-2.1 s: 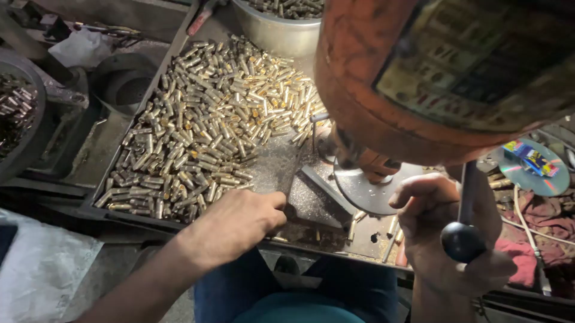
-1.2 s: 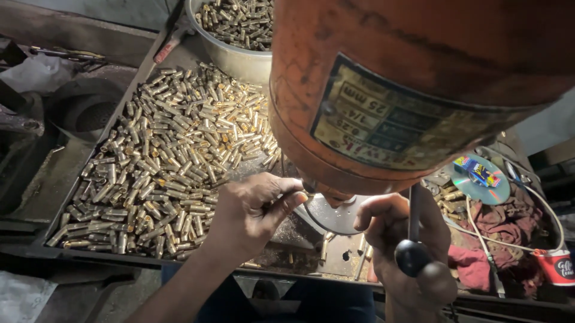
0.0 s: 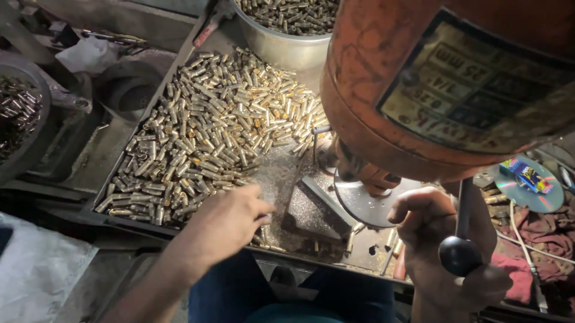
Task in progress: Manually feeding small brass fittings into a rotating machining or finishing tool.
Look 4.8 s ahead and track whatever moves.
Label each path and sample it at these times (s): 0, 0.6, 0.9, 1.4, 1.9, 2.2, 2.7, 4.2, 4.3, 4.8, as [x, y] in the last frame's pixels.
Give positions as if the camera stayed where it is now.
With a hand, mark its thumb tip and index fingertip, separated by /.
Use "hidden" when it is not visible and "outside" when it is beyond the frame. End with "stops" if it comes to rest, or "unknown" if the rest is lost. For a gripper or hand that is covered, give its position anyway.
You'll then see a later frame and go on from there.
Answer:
drill press feed lever with black ball knob: [459, 253] [455, 259] [455, 258] [422, 232] [448, 255] [458, 254] [450, 255] [454, 256] [452, 255] [424, 231]
small brass fitting: hidden [320, 195] [333, 183] [335, 186] [328, 184] hidden hidden hidden hidden hidden
left hand: [265, 219]/[276, 210] [315, 197]/[313, 189] [329, 189]/[324, 172] [332, 189]/[325, 177] [322, 192]/[324, 176] [283, 190]/[287, 183] [255, 209]/[254, 207] [335, 189]/[331, 176] stops
right hand: [512, 278]/[449, 166] [482, 270]/[427, 181] [513, 294]/[419, 190] [433, 239]/[432, 179] [471, 268]/[418, 186] [508, 276]/[445, 165] [481, 270]/[423, 180] [525, 287]/[419, 195] [483, 266]/[426, 188] [431, 228]/[440, 174]

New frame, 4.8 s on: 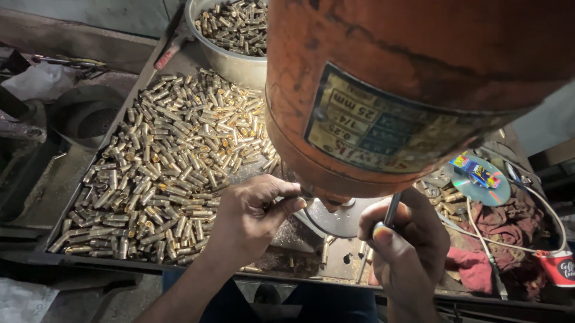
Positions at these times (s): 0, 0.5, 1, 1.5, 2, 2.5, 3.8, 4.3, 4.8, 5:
drill press feed lever with black ball knob: [383, 233] [415, 255] [411, 252] [413, 259] [409, 260] [381, 239] [408, 257] [403, 257] [377, 231] [404, 258]
small brass fitting: hidden hidden hidden [262, 202] [298, 197] [298, 200] hidden hidden hidden hidden
left hand: [300, 203]/[296, 192] [294, 202]/[298, 187] [233, 222]/[240, 207] [268, 211]/[263, 198] [293, 203]/[293, 187] [293, 207]/[293, 193] [262, 210]/[260, 198] [291, 204]/[290, 189] [293, 207]/[291, 193] [291, 203]/[294, 191]
right hand: [388, 231]/[394, 178] [450, 267]/[384, 187] [434, 261]/[385, 200] [449, 268]/[380, 182] [451, 281]/[380, 190] [385, 238]/[389, 191] [436, 266]/[378, 199] [423, 267]/[386, 180] [378, 231]/[385, 185] [421, 267]/[387, 197]

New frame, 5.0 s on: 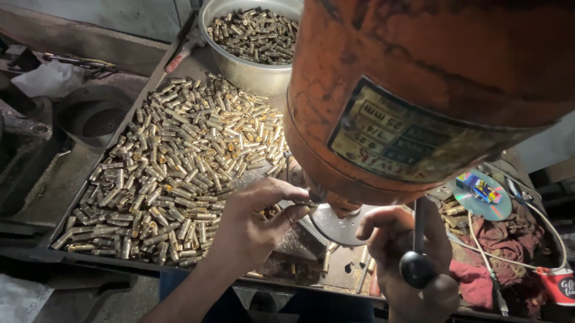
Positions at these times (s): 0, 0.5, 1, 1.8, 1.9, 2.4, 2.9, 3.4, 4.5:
drill press feed lever with black ball knob: [418, 267] [430, 263] [427, 263] [404, 258] [396, 249] [415, 264] [428, 261] [419, 263] [417, 268]
left hand: [303, 210]/[307, 198] [232, 197]/[236, 191] [225, 215]/[229, 210] [308, 207]/[304, 195] [308, 207]/[304, 196] [303, 208]/[303, 194] [246, 198]/[245, 190] [248, 204]/[248, 198] [304, 211]/[301, 194]
right hand: [437, 277]/[399, 206] [474, 282]/[417, 180] [448, 276]/[408, 190] [412, 260]/[395, 188] [396, 247]/[400, 183] [437, 269]/[396, 184] [463, 268]/[407, 187] [458, 273]/[405, 182] [462, 288]/[396, 181]

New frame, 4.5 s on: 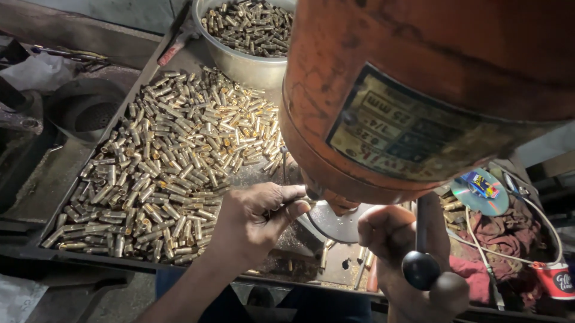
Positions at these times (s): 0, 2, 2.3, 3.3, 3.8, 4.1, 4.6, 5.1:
drill press feed lever with black ball knob: [420, 267] hidden hidden [432, 273] [406, 256] [398, 237] [438, 271] [435, 274]
left hand: [304, 208]/[302, 191] [247, 123]/[244, 127] [242, 119]/[239, 125] [304, 206]/[304, 196] [307, 209]/[303, 196] [306, 210]/[303, 196] [241, 166]/[244, 164] [240, 168]/[241, 171]

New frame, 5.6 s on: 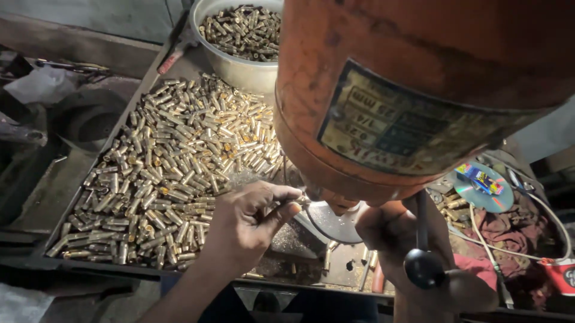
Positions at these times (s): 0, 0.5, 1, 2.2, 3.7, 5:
drill press feed lever with black ball knob: [423, 266] [387, 240] [416, 271] [428, 273] [422, 272] [430, 265]
left hand: [298, 209]/[297, 194] [299, 211]/[296, 197] [282, 197]/[285, 189] [287, 205]/[284, 199] [258, 150]/[260, 150] [258, 200]/[258, 194]
right hand: [459, 276]/[397, 179] [389, 245]/[387, 191] [472, 285]/[387, 185] [456, 270]/[382, 191] [464, 275]/[395, 177] [439, 242]/[393, 216]

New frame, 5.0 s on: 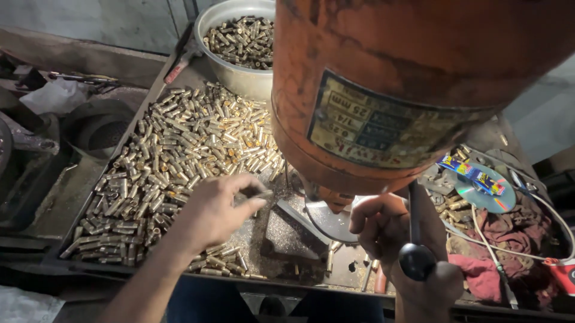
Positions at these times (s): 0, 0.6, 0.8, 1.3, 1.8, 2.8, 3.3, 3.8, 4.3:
drill press feed lever with black ball knob: [417, 259] [415, 262] [396, 254] [384, 229] [410, 258] [411, 256] [385, 232] [420, 247] [420, 247]
small brass fitting: [264, 196] [304, 204] [306, 207] [308, 206] hidden hidden hidden hidden hidden
thicker brass fitting: hidden hidden hidden hidden hidden hidden hidden [237, 290] [430, 210]
left hand: [260, 203]/[259, 197] [299, 212]/[299, 198] [300, 213]/[298, 198] [300, 213]/[300, 198] [256, 195]/[256, 189] [303, 207]/[301, 194] [303, 207]/[301, 195] [247, 271]/[254, 270] [264, 201]/[270, 208]
right hand: [429, 240]/[388, 217] [413, 231]/[384, 190] [413, 259]/[403, 182] [384, 238]/[389, 193] [457, 268]/[384, 191] [441, 264]/[409, 181] [385, 234]/[393, 205] [242, 310]/[244, 248] [414, 214]/[421, 200]

